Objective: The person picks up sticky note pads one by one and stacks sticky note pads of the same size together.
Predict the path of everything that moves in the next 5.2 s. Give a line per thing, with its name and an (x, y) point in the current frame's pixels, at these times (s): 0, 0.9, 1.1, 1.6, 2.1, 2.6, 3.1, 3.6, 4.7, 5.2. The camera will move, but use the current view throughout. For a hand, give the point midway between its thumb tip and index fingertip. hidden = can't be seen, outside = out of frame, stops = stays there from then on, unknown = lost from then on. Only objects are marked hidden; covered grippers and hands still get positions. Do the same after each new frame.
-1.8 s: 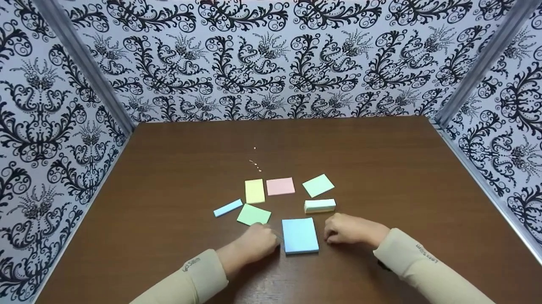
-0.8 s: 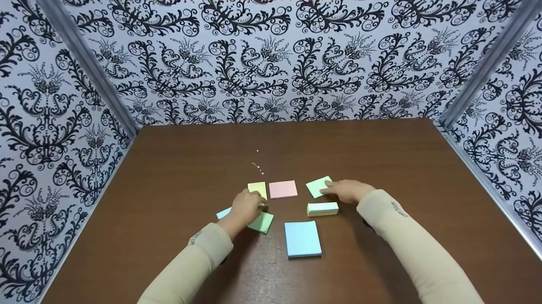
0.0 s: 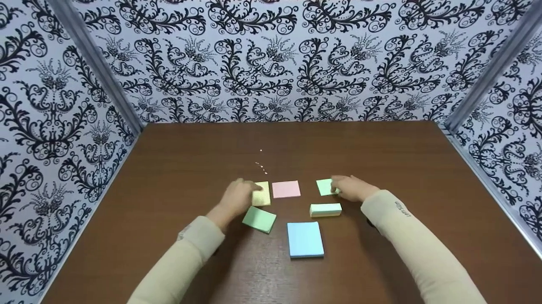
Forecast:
narrow blue sticky note pad: hidden (236, 208) (237, 208) (248, 201) (299, 197) (325, 204) stops
left hand: (256, 193) (229, 216) (230, 217) (241, 210) (290, 205) (317, 208) (321, 210) (318, 210) (315, 213) (300, 202)
right hand: (337, 196) (338, 196) (342, 197) (345, 214) (343, 215) (343, 216) (344, 215) (344, 215) (341, 214) (351, 197)

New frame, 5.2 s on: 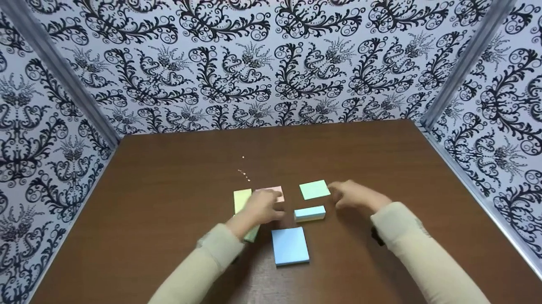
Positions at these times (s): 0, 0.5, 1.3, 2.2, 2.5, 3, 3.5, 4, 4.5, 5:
green sticky note pad: (251, 234) (243, 228) (240, 229) (247, 230) (245, 237) (243, 240) (246, 232) (248, 235) (246, 237) (244, 239)
left hand: (283, 208) (235, 232) (237, 237) (257, 232) (256, 244) (248, 236) (246, 243) (244, 241) (241, 240) (238, 240)
right hand: (334, 200) (324, 193) (318, 196) (320, 197) (319, 197) (319, 197) (319, 197) (320, 197) (319, 197) (305, 183)

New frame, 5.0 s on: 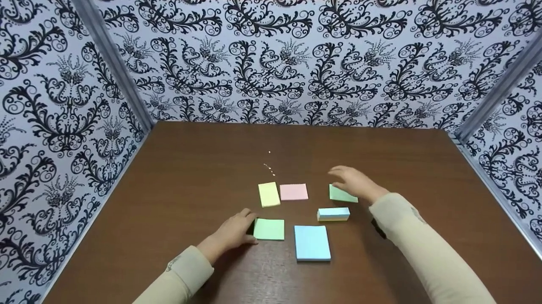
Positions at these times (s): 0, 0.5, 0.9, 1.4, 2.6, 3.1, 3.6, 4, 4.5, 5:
yellow sticky note pad: (268, 194) (268, 194) (266, 196) (265, 202) (267, 203) (272, 207) (268, 226) stops
right hand: (331, 183) (278, 197) (268, 197) (267, 198) (280, 205) (283, 212) (282, 230) stops

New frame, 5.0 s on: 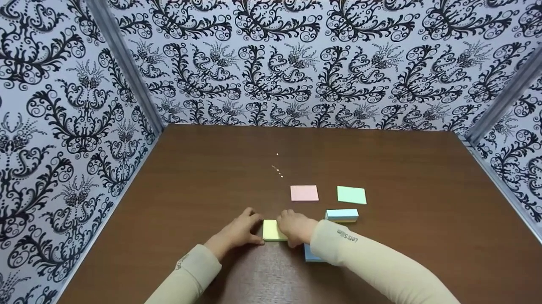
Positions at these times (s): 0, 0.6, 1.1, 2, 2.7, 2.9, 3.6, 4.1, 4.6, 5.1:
pink sticky note pad: (304, 193) (304, 193) (304, 193) (304, 193) (304, 193) (302, 193) (300, 197) (303, 203) stops
right hand: (290, 235) (290, 235) (290, 235) (293, 231) (318, 196) (313, 198) (308, 205) (307, 202) (306, 203) (307, 210)

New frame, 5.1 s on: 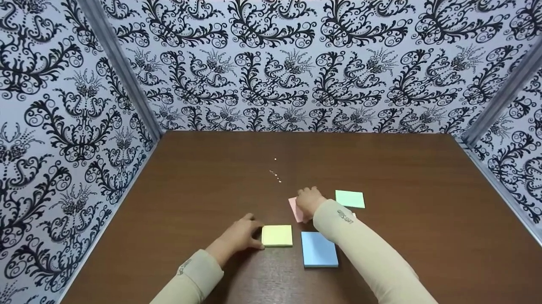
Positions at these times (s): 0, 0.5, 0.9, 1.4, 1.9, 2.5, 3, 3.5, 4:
pink sticky note pad: (299, 209) (298, 217) (300, 216) (297, 213) (294, 213) (275, 230) (275, 234) stops
right hand: (305, 215) (302, 216) (305, 213) (308, 217) (305, 218) (291, 238) stops

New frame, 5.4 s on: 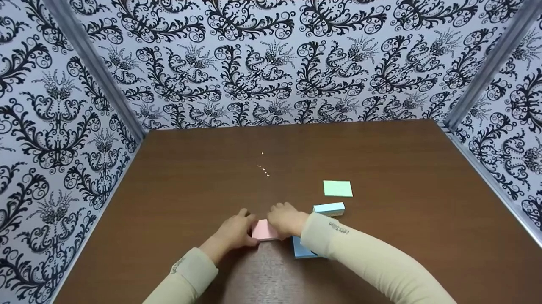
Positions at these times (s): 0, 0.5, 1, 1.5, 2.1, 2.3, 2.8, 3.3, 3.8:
right hand: (279, 232) (280, 233) (279, 234) (278, 231) (279, 230) (279, 230) (282, 216) (332, 193) (333, 194)

